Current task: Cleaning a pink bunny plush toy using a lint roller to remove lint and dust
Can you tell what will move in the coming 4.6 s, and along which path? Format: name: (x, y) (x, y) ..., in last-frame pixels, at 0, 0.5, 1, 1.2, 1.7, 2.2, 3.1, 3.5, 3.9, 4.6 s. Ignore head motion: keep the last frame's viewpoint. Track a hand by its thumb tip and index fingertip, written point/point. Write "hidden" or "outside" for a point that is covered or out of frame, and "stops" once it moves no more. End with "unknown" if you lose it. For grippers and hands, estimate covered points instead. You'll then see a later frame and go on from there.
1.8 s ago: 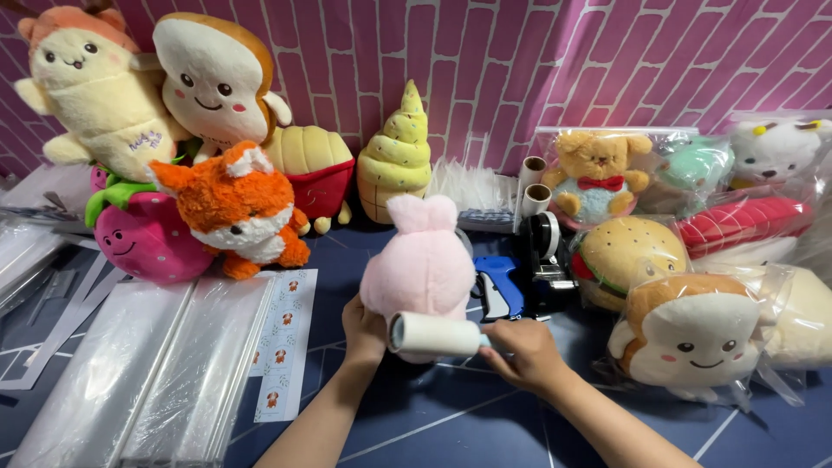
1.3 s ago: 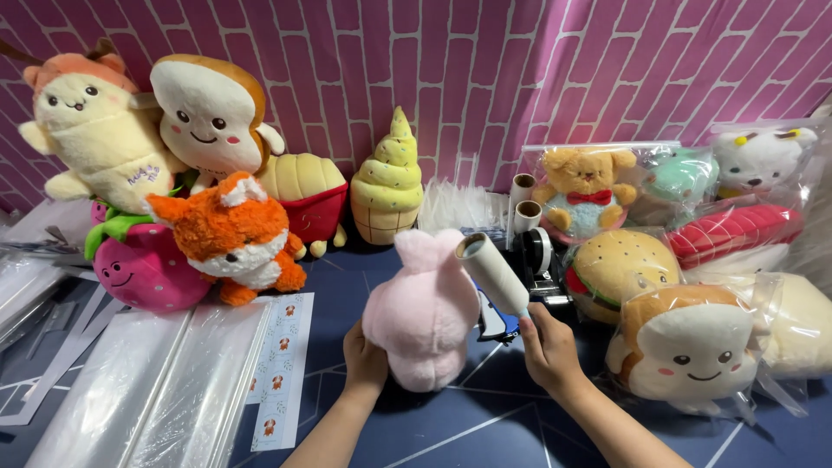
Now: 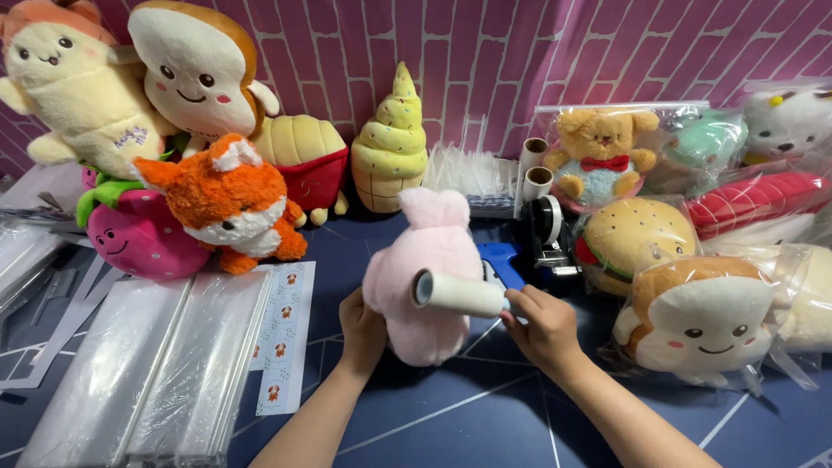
pink bunny plush: (425, 278) (408, 268) (427, 277) (426, 280) (398, 264) (390, 257) (403, 266) (430, 287) (417, 268) (426, 270)
lint roller with light blue handle: (463, 294) (486, 251) (450, 271) (512, 226) (451, 289) (489, 259) (473, 284) (497, 245) (514, 235) (537, 226)
left hand: (371, 285)/(389, 311) (361, 282)/(378, 302) (372, 285)/(378, 311) (376, 285)/(378, 310) (348, 290)/(375, 260) (369, 298)/(372, 252) (377, 299)/(391, 249) (395, 320)/(400, 265) (398, 297)/(397, 271) (411, 306)/(402, 278)
right hand: (500, 309)/(504, 299) (517, 293)/(523, 271) (503, 307)/(500, 292) (531, 283)/(543, 262) (489, 316)/(485, 308) (516, 298)/(510, 293) (508, 311)/(501, 299) (523, 286)/(520, 284) (530, 281)/(523, 287) (544, 272)/(531, 288)

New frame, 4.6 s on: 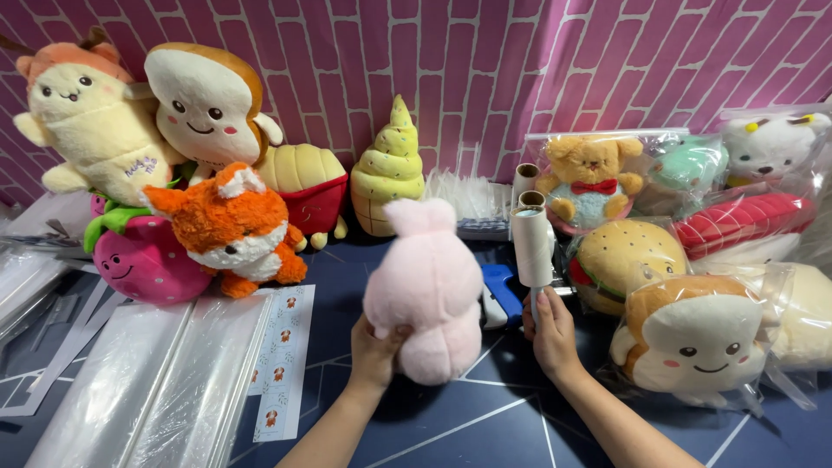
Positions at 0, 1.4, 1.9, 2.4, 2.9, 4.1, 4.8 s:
pink bunny plush: (425, 292) (377, 268) (380, 261) (386, 259) (399, 262) (427, 289) (444, 296)
lint roller with light blue handle: (533, 248) (476, 276) (427, 346) (436, 336) (438, 325) (513, 215) (499, 231)
left hand: (410, 327)/(401, 300) (364, 299)/(348, 281) (371, 298)/(352, 275) (373, 299)/(354, 277) (382, 301)/(364, 271) (380, 301)/(392, 289) (406, 318)/(408, 316)
right hand: (541, 293)/(529, 309) (505, 318)/(502, 316) (474, 356)/(475, 348) (479, 351)/(485, 346) (482, 344)/(490, 342) (550, 258)/(547, 260) (537, 268)/(540, 278)

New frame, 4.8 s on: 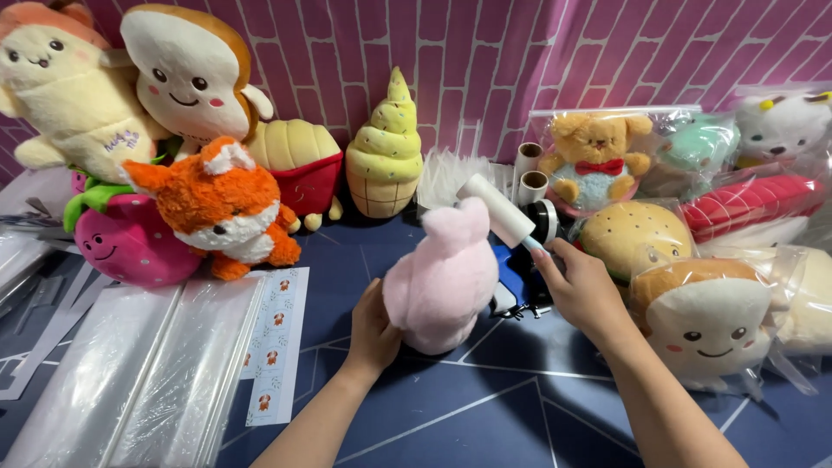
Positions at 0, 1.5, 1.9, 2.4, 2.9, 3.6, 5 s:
pink bunny plush: (442, 279) (421, 274) (433, 292) (433, 288) (424, 280) (417, 277) (405, 270)
lint roller with light blue handle: (499, 212) (465, 299) (512, 251) (457, 298) (429, 332) (474, 320) (499, 297)
left hand: (402, 301)/(404, 300) (385, 298)/(400, 288) (391, 308)/(406, 304) (393, 305)/(403, 315) (380, 306)/(396, 310) (381, 311)/(395, 316) (383, 292)/(395, 278)
right hand: (539, 250)/(540, 261) (499, 332)/(499, 324) (540, 298)/(532, 296) (506, 314)/(506, 297) (487, 338)/(486, 325) (509, 336)/(508, 317) (525, 325)/(523, 324)

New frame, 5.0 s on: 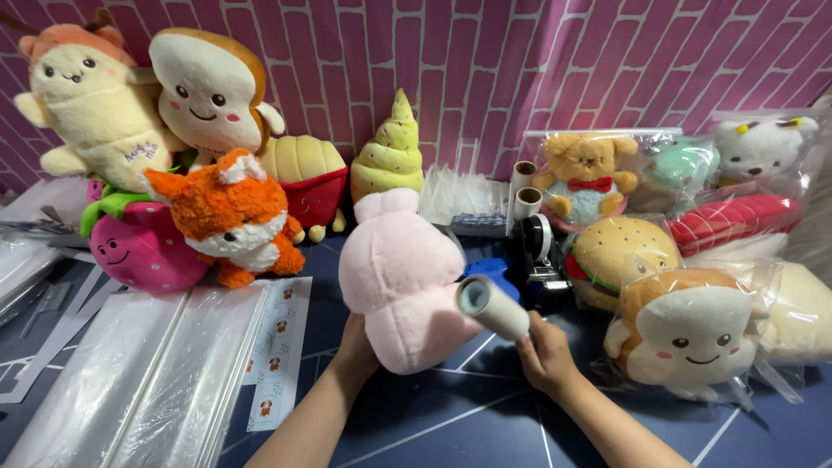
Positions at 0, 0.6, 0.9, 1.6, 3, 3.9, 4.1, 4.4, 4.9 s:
pink bunny plush: (404, 282) (386, 271) (410, 286) (379, 274) (422, 298) (422, 283) (425, 282) (434, 299) (412, 285)
lint roller with light blue handle: (495, 308) (453, 337) (473, 295) (449, 293) (480, 263) (432, 308) (404, 341) (463, 280) (474, 335)
left hand: (383, 303)/(395, 290) (365, 300)/(375, 284) (368, 303)/(377, 287) (362, 299)/(373, 287) (387, 316)/(399, 310) (386, 311)/(396, 323) (389, 315)/(386, 328) (405, 317)/(387, 338) (381, 316)/(391, 321)
right hand: (521, 335)/(519, 335) (491, 347)/(493, 339) (505, 325)/(514, 326) (485, 330)/(487, 317) (503, 310)/(506, 296) (476, 356)/(466, 334) (464, 374)/(452, 357) (508, 329)/(498, 308) (511, 349)/(501, 330)

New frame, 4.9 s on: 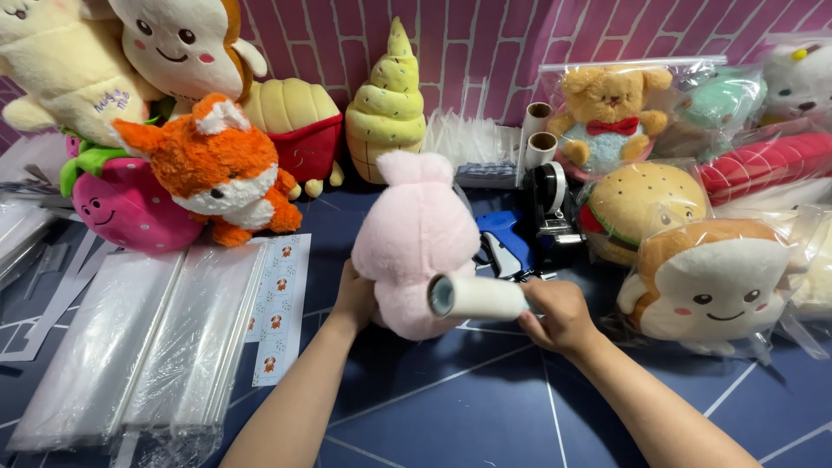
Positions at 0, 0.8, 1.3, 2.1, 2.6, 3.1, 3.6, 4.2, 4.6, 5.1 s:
pink bunny plush: (416, 244) (421, 254) (386, 229) (395, 242) (405, 249) (417, 256) (427, 263) (428, 262) (436, 271) (444, 274)
lint roller with light blue handle: (480, 296) (476, 280) (466, 297) (478, 253) (488, 240) (490, 232) (490, 238) (496, 230) (532, 220) (493, 217)
left hand: (384, 276)/(394, 281) (367, 309)/(377, 315) (359, 332)/(369, 337) (362, 332)/(372, 337) (360, 336)/(370, 342) (393, 284)/(405, 291) (397, 285)/(407, 294) (393, 284)/(394, 300) (408, 278)/(380, 303) (415, 287)/(397, 301)
right hand: (518, 311)/(508, 292) (515, 293)/(517, 283) (506, 308)/(508, 299) (513, 290)/(511, 292) (519, 282)/(518, 287) (520, 271)/(520, 278) (519, 279)/(521, 283) (518, 274)/(524, 283) (547, 271)/(540, 266) (531, 259)/(540, 245)

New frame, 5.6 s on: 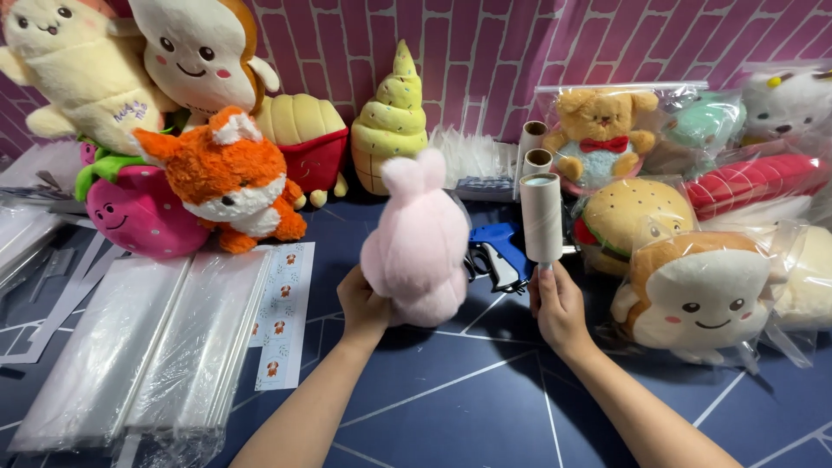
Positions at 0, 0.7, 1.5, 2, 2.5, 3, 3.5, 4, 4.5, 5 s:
pink bunny plush: (417, 242) (450, 256) (455, 259) (444, 247) (439, 240) (457, 243) (449, 242) (450, 251) stops
lint roller with light blue handle: (542, 221) (533, 225) (539, 219) (490, 256) (492, 246) (408, 297) (457, 287) (417, 222) (409, 231) (475, 265)
left hand: (383, 275)/(386, 286) (416, 275)/(392, 244) (438, 293)/(425, 262) (423, 279)/(418, 251) (423, 279)/(400, 243) (428, 285)/(419, 254) (430, 280)/(419, 248) (444, 289)/(429, 253) (429, 292)/(432, 271) (429, 284)/(434, 265)
right hand: (546, 266)/(530, 289) (491, 302)/(508, 286) (507, 279)/(520, 281) (516, 301)/(521, 279) (522, 299)/(523, 276) (467, 336)/(454, 314) (525, 299)/(517, 287) (497, 243)/(491, 233) (477, 250)/(473, 240) (546, 281)/(537, 258)

